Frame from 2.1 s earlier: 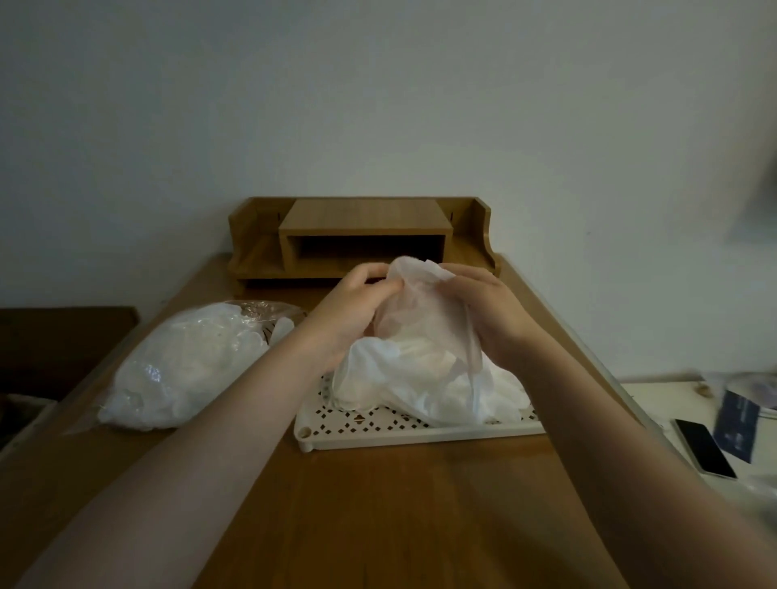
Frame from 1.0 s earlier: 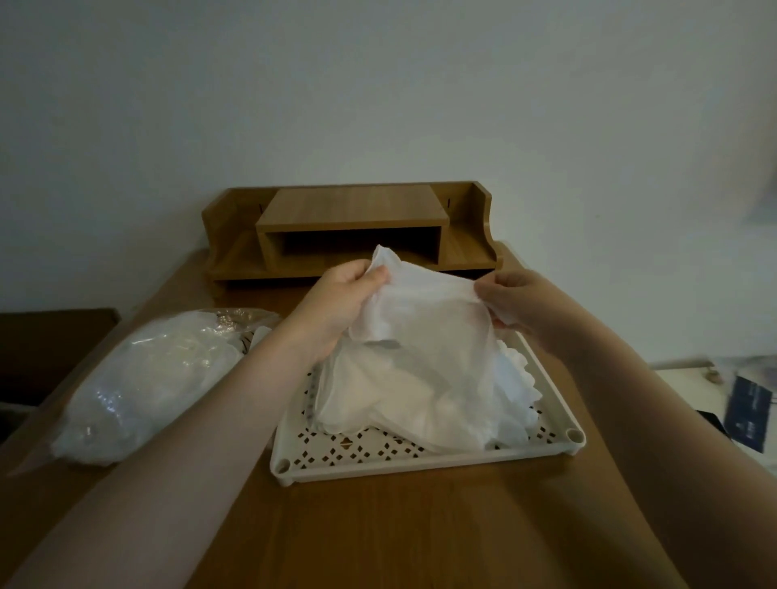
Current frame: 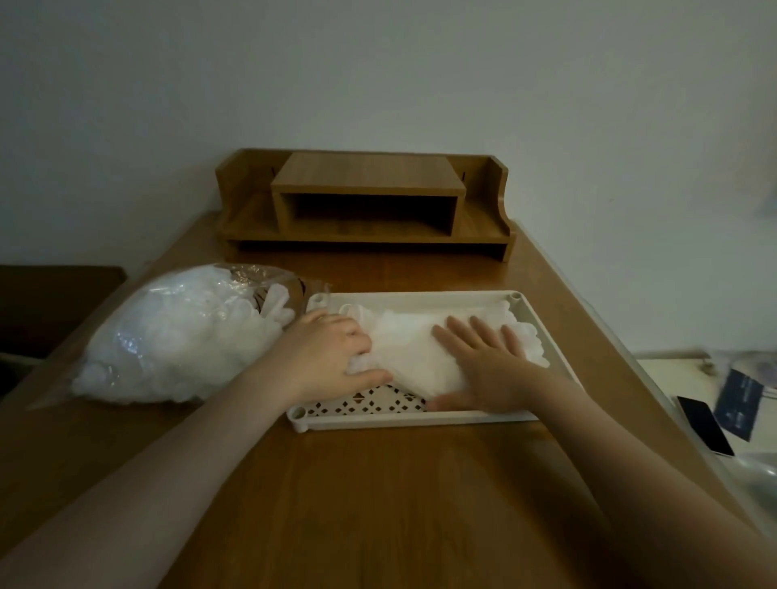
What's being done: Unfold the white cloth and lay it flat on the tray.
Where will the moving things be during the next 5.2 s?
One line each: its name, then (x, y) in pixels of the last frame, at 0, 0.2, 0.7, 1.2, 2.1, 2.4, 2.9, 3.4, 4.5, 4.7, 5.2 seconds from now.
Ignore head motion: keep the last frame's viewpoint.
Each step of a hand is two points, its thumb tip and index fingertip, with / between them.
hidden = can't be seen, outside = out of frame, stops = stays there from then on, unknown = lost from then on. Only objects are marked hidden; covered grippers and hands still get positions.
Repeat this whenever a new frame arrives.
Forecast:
white disposable glove: (422, 352) (407, 348) (431, 349) stops
white disposable glove: hidden hidden hidden hidden (263, 312) (278, 332) (275, 332) (284, 321) (294, 315) (296, 315) (320, 294)
left hand: (396, 372)/(373, 351) (385, 350)/(372, 334) (252, 287)/(267, 280) (239, 320)/(249, 321) (263, 329)/(235, 334) (262, 326)/(262, 333) (246, 313)/(277, 304) (270, 291)/(260, 320) (269, 302)/(235, 330) (267, 309)/(247, 320) (297, 334)/(255, 357)
right hand: (424, 404)/(432, 324) (413, 352)/(427, 325) (281, 332)/(284, 325) (214, 364)/(240, 330) (270, 291)/(284, 316) (278, 291)/(282, 322) (275, 311)/(285, 322) (291, 270)/(277, 296) (314, 272)/(309, 283) (321, 271)/(311, 277) (332, 256)/(324, 263)

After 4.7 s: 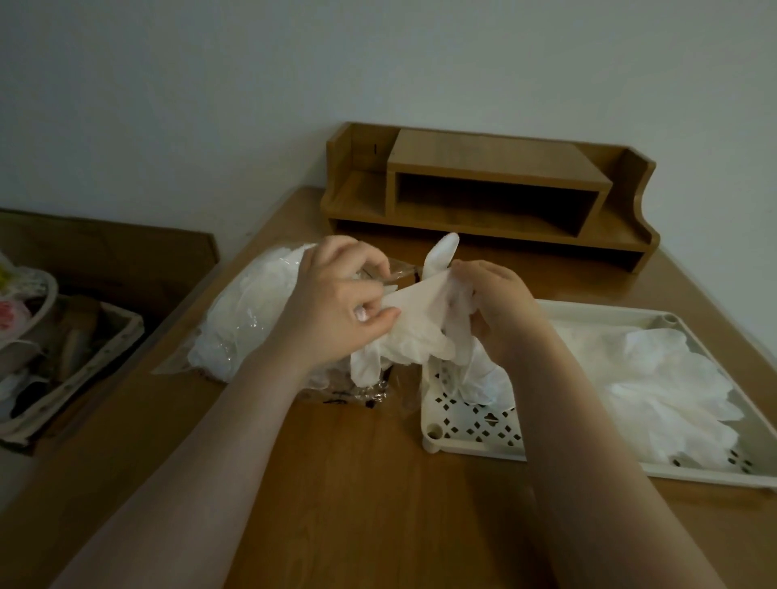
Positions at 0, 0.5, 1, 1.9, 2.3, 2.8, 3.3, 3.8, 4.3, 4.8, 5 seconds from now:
white disposable glove: (422, 312) (446, 290) (472, 265) outside (773, 472) outside (683, 339) (657, 389) (657, 408) (589, 383) (592, 385)
left hand: (395, 303)/(372, 312) (417, 332)/(371, 352) (377, 249)/(383, 245) (699, 425)/(660, 387) (682, 411)/(692, 402) (640, 422)/(633, 409) (575, 259)/(583, 256) (531, 308)/(551, 315) (479, 332)/(489, 355) (511, 381)/(475, 380) (507, 373)/(496, 357)
right hand: (451, 265)/(440, 271) (466, 250)/(451, 256) (489, 218)/(460, 229) (695, 293)/(675, 299) (719, 328)/(696, 336) (667, 391)/(649, 389) (670, 275)/(666, 283) (668, 336)/(671, 328) (660, 392)/(619, 418) (568, 415)/(615, 343) (572, 411)/(618, 336)

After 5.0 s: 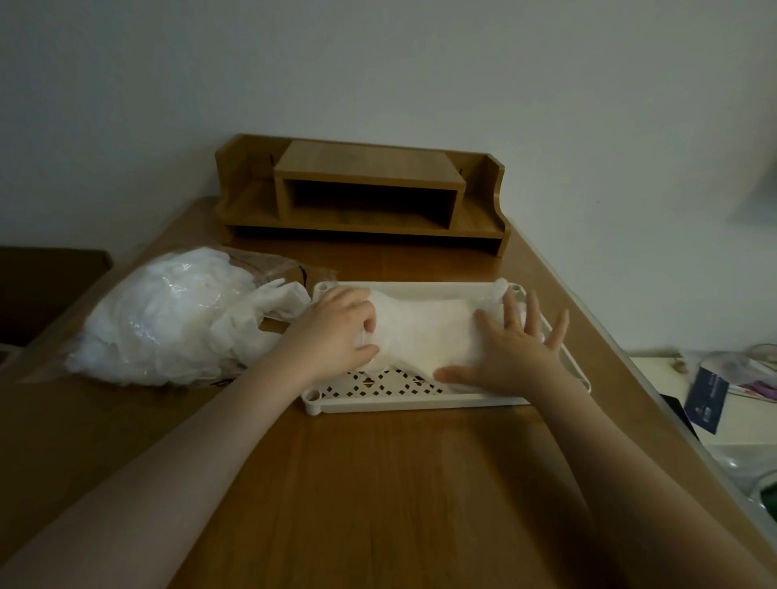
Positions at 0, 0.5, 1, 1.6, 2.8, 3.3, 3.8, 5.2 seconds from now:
white disposable glove: (425, 334) (456, 342) stops
white disposable glove: hidden (285, 309) (262, 331) (288, 294) (295, 285) (305, 289) (369, 275) (394, 343)
left hand: (381, 342)/(373, 330) (257, 282)/(294, 285) (302, 289)/(308, 295) (287, 307)/(297, 289) (319, 281)/(317, 258) (291, 257)/(295, 283) (256, 315)/(246, 309) (414, 270)/(408, 280)
right hand: (434, 366)/(473, 304) (313, 323)/(300, 322) (288, 302)/(288, 318) (343, 257)/(319, 275) (311, 297)/(301, 294) (345, 272)/(325, 271) (375, 250)/(362, 247) (412, 328)/(388, 333)

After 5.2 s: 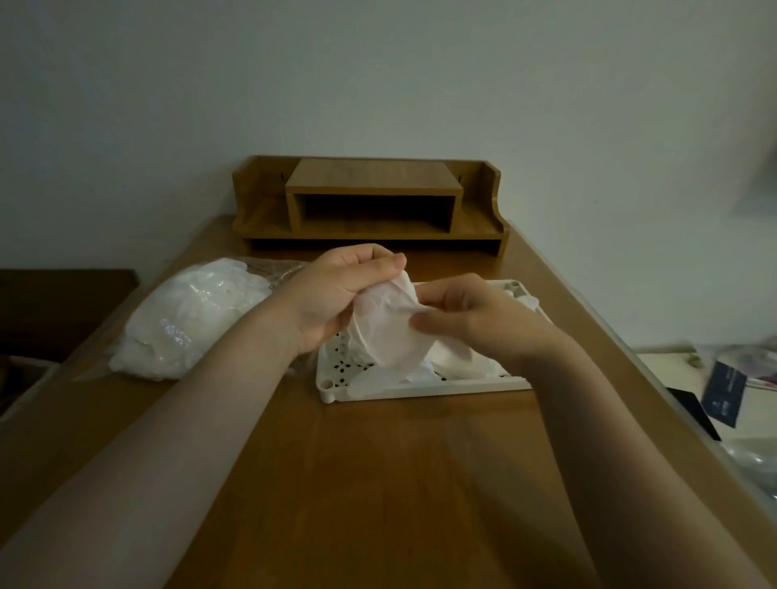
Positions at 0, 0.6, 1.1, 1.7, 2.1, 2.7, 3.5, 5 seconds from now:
white disposable glove: (395, 328) (461, 285) (470, 213) (438, 330) (431, 328) (426, 325) (471, 318) (471, 318)
white disposable glove: hidden hidden hidden hidden hidden hidden (269, 332) (308, 330)
left hand: (409, 263)/(405, 273) (406, 259)/(412, 263) (411, 206)/(416, 219) (391, 336)/(397, 335) (383, 346)/(376, 343) (386, 339)/(366, 342) (264, 267)/(283, 264) (316, 315)/(312, 301)
right hand: (411, 316)/(390, 322) (482, 216)/(464, 246) (491, 203)/(491, 202) (477, 331)/(460, 325) (459, 339)/(468, 355) (437, 356)/(466, 311) (269, 316)/(288, 305) (320, 308)/(318, 311)

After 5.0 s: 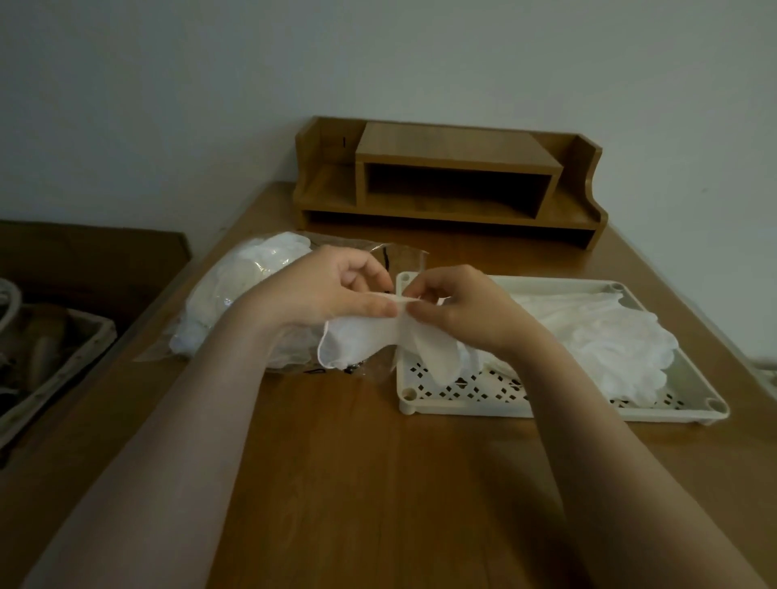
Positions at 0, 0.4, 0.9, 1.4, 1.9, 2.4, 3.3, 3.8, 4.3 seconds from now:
white disposable glove: (401, 334) (431, 316) (476, 327) (560, 302) (632, 198) (551, 338) (528, 329) (568, 336) (568, 336)
left hand: (406, 314)/(397, 295) (405, 256)/(395, 227) (492, 247)/(504, 252) (517, 215)/(531, 222) (553, 166)/(564, 175) (506, 305)/(509, 317) (482, 349)/(452, 354) (418, 289)/(447, 296) (292, 248)/(310, 242)
right hand: (403, 302)/(399, 306) (457, 298)/(443, 320) (481, 307)/(479, 324) (610, 278)/(587, 306) (712, 175)/(688, 185) (596, 324)/(573, 318) (539, 385)/(575, 301) (489, 299)/(477, 292) (349, 319)/(341, 315)

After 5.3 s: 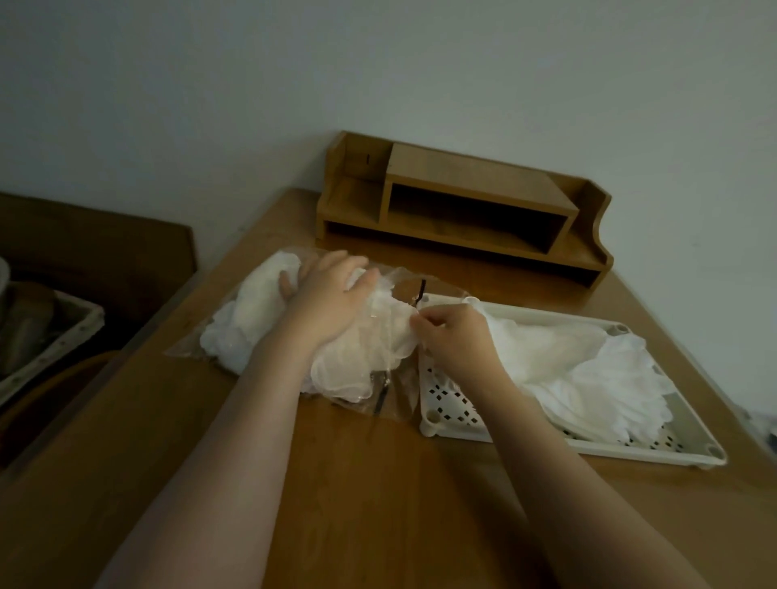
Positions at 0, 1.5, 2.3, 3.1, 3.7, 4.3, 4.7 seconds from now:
white disposable glove: (382, 328) (410, 305) (489, 313) (567, 266) (615, 303) (619, 379) (590, 365)
left hand: (374, 264)/(369, 253) (422, 278)/(412, 273) (457, 321)/(446, 302) (563, 276)/(520, 184) (704, 252)/(647, 218) (584, 307)/(575, 308) (543, 304)/(522, 301)
right hand: (415, 316)/(409, 338) (478, 266)/(455, 279) (507, 276)/(512, 274) (551, 243)/(551, 242) (618, 250)/(633, 270) (649, 351)/(644, 366) (627, 309)/(626, 322)

